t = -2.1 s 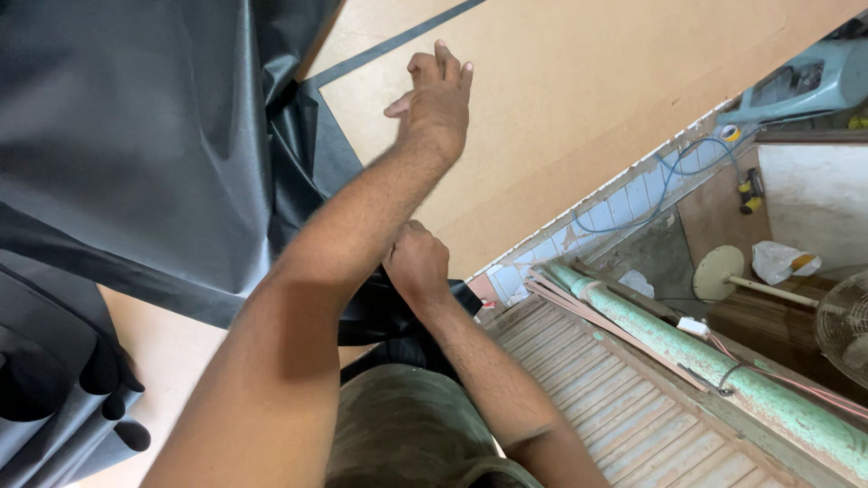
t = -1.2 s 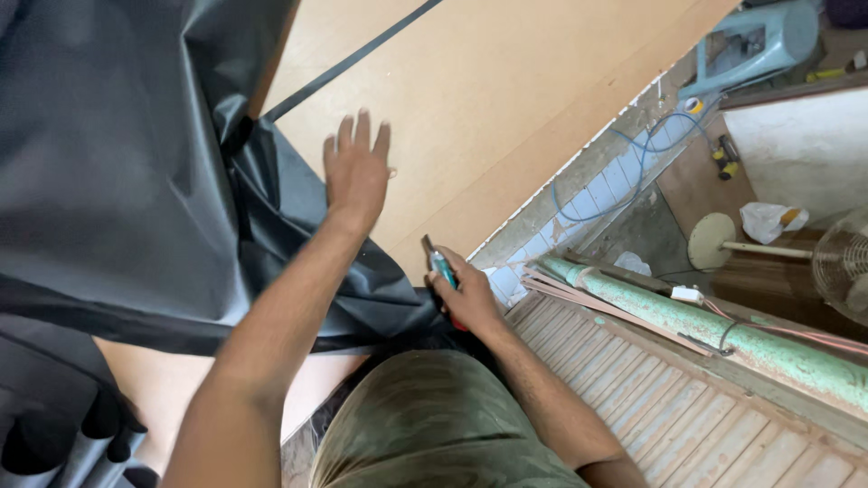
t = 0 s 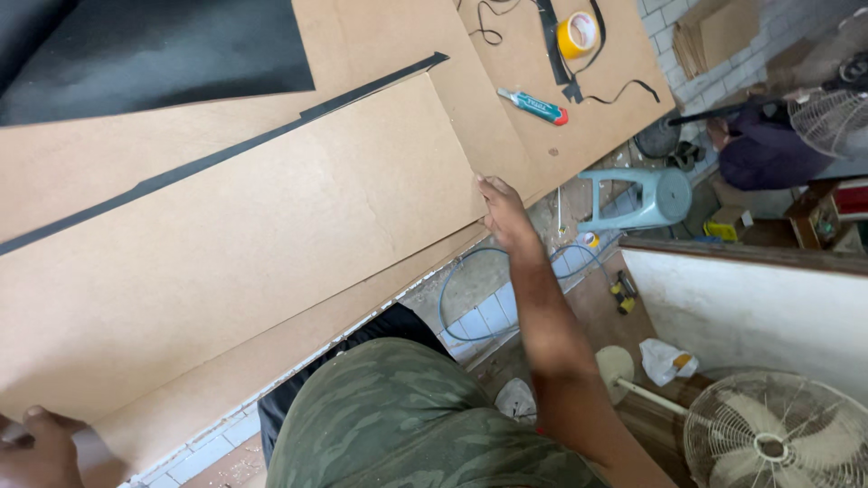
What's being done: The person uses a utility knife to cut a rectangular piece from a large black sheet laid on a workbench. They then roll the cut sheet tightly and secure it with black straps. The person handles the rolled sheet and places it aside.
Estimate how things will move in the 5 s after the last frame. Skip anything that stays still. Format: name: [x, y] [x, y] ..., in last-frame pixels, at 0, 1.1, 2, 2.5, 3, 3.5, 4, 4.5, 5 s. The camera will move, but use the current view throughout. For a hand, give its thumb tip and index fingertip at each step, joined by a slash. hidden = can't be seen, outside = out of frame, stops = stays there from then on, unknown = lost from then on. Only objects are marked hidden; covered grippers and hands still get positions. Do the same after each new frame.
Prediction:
rectangular cardboard template: [244, 244] [271, 248] [271, 248] [271, 248] [271, 248] [271, 248] [271, 248] [293, 259] [230, 306]
rectangular black sheet piece: hidden [623, 171] [437, 218] [494, 244] [168, 364] [165, 360] [204, 333] outside hidden
left hand: [38, 412]/[33, 406] [57, 375]/outside [343, 294]/[335, 267] [316, 340]/[317, 285] [45, 400]/[48, 384] [32, 420]/[16, 403] [97, 388]/[76, 371] outside outside
right hand: [477, 175]/[467, 177] [654, 183]/[671, 168] [558, 184]/[568, 186] [458, 354]/[459, 344] [195, 361]/[226, 317] [256, 312]/[276, 310] [313, 292]/[329, 289] [337, 326]/[355, 310] [213, 338]/[231, 301]

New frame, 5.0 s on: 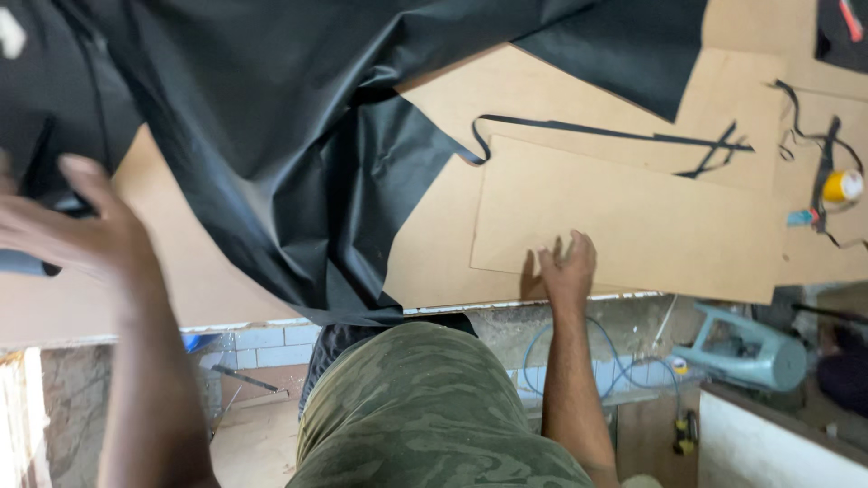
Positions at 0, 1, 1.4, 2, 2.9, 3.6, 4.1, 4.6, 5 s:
rectangular cardboard template: [627, 226] [768, 241] stops
large black sheet roll: [312, 95] [376, 150] [390, 147] [414, 116] [487, 140] [438, 63] [479, 27] [464, 91] [486, 156]
long thin black strap: [590, 130] [637, 175] [611, 243] [561, 269] [561, 322] hidden hidden hidden hidden
left hand: [108, 155]/[41, 141] [434, 316]/[440, 312] [342, 445]/[349, 437] [358, 416]/[331, 398] [334, 412]/[323, 407] outside outside [472, 67]/outside [492, 173]/[463, 111]
right hand: [540, 247]/[573, 229] [588, 250]/[596, 243] [634, 123]/[633, 132] [677, 104]/[690, 106] [803, 200]/[822, 203] [661, 102]/[672, 83] [564, 15]/outside [532, 95]/[553, 42] [557, 164]/[569, 112]

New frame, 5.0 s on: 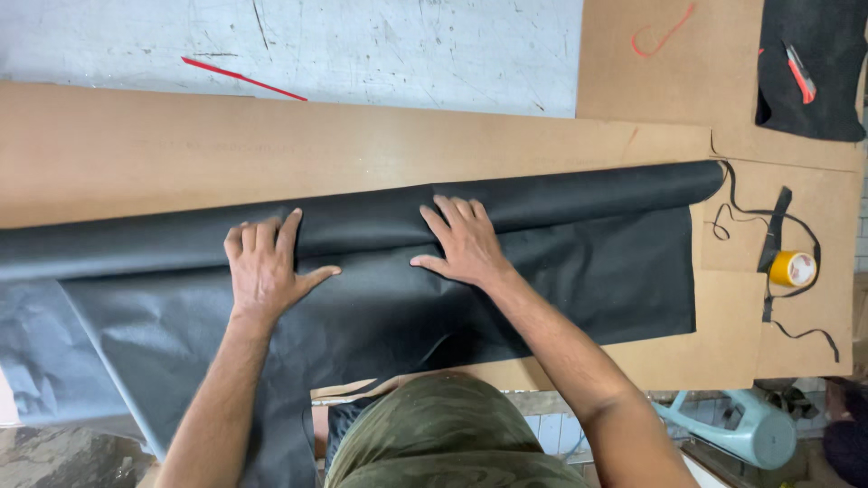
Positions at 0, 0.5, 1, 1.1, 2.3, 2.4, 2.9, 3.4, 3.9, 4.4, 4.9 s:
large black sheet roll: [366, 237] [395, 311] [393, 330] [404, 322] [400, 249] [394, 244] [375, 226] [387, 213] [386, 213] [368, 194] [369, 158]
left hand: [337, 273]/[293, 214] [353, 345]/[327, 294] [246, 375]/[236, 321] [245, 357]/[241, 320] [91, 359]/[75, 369] [64, 374]/[56, 382] [57, 452]/[58, 462] [60, 457]/[53, 477] [68, 407]/[38, 424] [95, 290]/[56, 300] [85, 293]/[68, 296]
right hand: [412, 264]/[425, 207] [476, 328]/[487, 281] [522, 313]/[526, 287] [540, 302]/[547, 283] [381, 254]/[358, 209] [374, 247]/[354, 209] [392, 225]/[385, 183] [384, 208]/[373, 175] [358, 229]/[338, 169] [327, 186]/[313, 164] [327, 141]/[322, 105]

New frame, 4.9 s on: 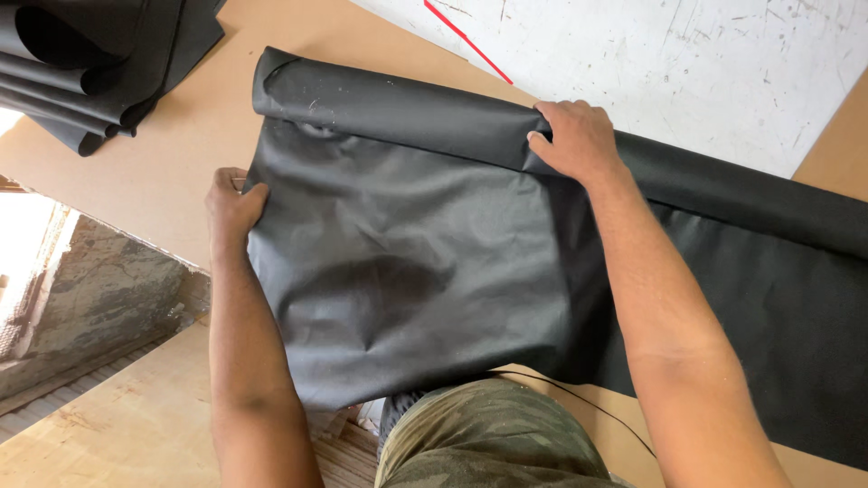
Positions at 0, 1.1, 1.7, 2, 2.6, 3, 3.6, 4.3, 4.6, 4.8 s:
large black sheet roll: [556, 169] [559, 170] [547, 255] [539, 290] [542, 319] [558, 331] [554, 358] [565, 330] stops
long thin black strap: [590, 403] [590, 403] [590, 403] [590, 403] [590, 403] [590, 403] [590, 403] [532, 405] [703, 279] [717, 246]
left hand: [259, 176]/[244, 171] [255, 158]/[236, 166] [249, 293]/[228, 290] [218, 344]/[205, 341] [333, 367]/[333, 337] [362, 371]/[338, 344] [365, 311]/[294, 302] [443, 319]/[471, 272] [453, 336]/[485, 281] [458, 326]/[487, 285]
right hand: [524, 135]/[538, 100] [541, 185]/[585, 127] [545, 267]/[584, 228] [528, 319]/[555, 274] [539, 326]/[566, 302] [528, 366]/[556, 340] [560, 403]/[592, 394] [668, 458]/[660, 454] outside [608, 390]/[615, 413]

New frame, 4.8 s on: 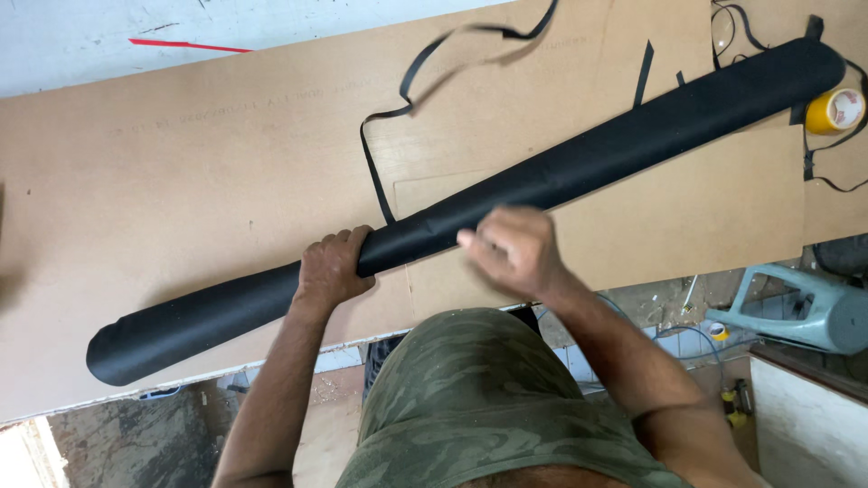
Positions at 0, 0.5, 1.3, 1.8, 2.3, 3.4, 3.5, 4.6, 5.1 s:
large black sheet roll: [454, 220] [438, 245] [441, 252] [446, 288] [452, 283] [439, 262] [438, 259] [447, 247] [434, 256]
long thin black strap: [434, 47] [434, 47] [339, 143] [430, 182] [445, 164] [503, 247] [499, 250] [417, 216] [399, 254]
left hand: [369, 278]/[364, 230] [377, 307]/[376, 251] [392, 295]/[397, 247] [388, 342]/[397, 279] [401, 345]/[403, 285] [432, 300]/[397, 283] [429, 282]/[399, 270] [415, 254]/[392, 251] [405, 263]/[390, 261]
right hand: [464, 230]/[489, 243] [396, 243]/[397, 190] [333, 122]/[372, 137] [398, 154]/[405, 122] [448, 294]/[457, 227] [504, 222]/[505, 234] [502, 216]/[500, 233] [401, 214]/[395, 211] [388, 257]/[385, 254]

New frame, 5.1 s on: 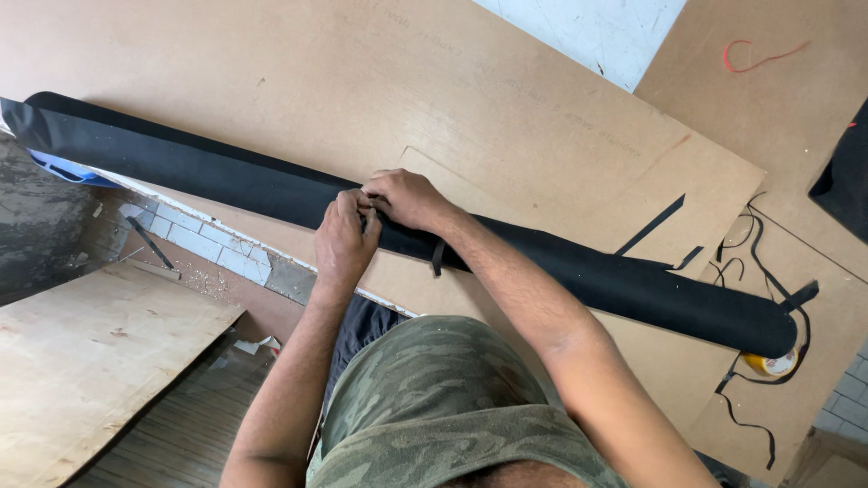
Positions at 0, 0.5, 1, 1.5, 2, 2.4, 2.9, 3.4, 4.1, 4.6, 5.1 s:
large black sheet roll: [400, 228] [394, 227] [388, 222] [373, 212] [371, 205] [378, 206] [397, 190] [406, 243] [410, 191] [394, 234] [397, 223]
long thin black strap: [373, 203] [369, 196] [343, 200] [223, 253] [339, 215] [344, 253] [399, 219] [389, 166] [403, 127] [421, 110] [395, 212]
left hand: [372, 214]/[361, 202] [365, 205]/[356, 189] [360, 228]/[348, 184] [363, 232]/[347, 189] [364, 218]/[370, 202] [357, 220]/[378, 178] [374, 208]/[389, 187] [367, 274]/[411, 211] [388, 223]/[422, 152] [379, 265]/[388, 178] [370, 235]/[379, 183]
right hand: [363, 197]/[362, 194] [392, 213]/[374, 201] [340, 203]/[334, 191] [239, 244]/[227, 245] [333, 254]/[317, 250] [344, 314]/[331, 295] [365, 231]/[357, 233] [393, 154]/[377, 152] [433, 223]/[439, 218] [413, 138]/[407, 137] [391, 239]/[382, 226]

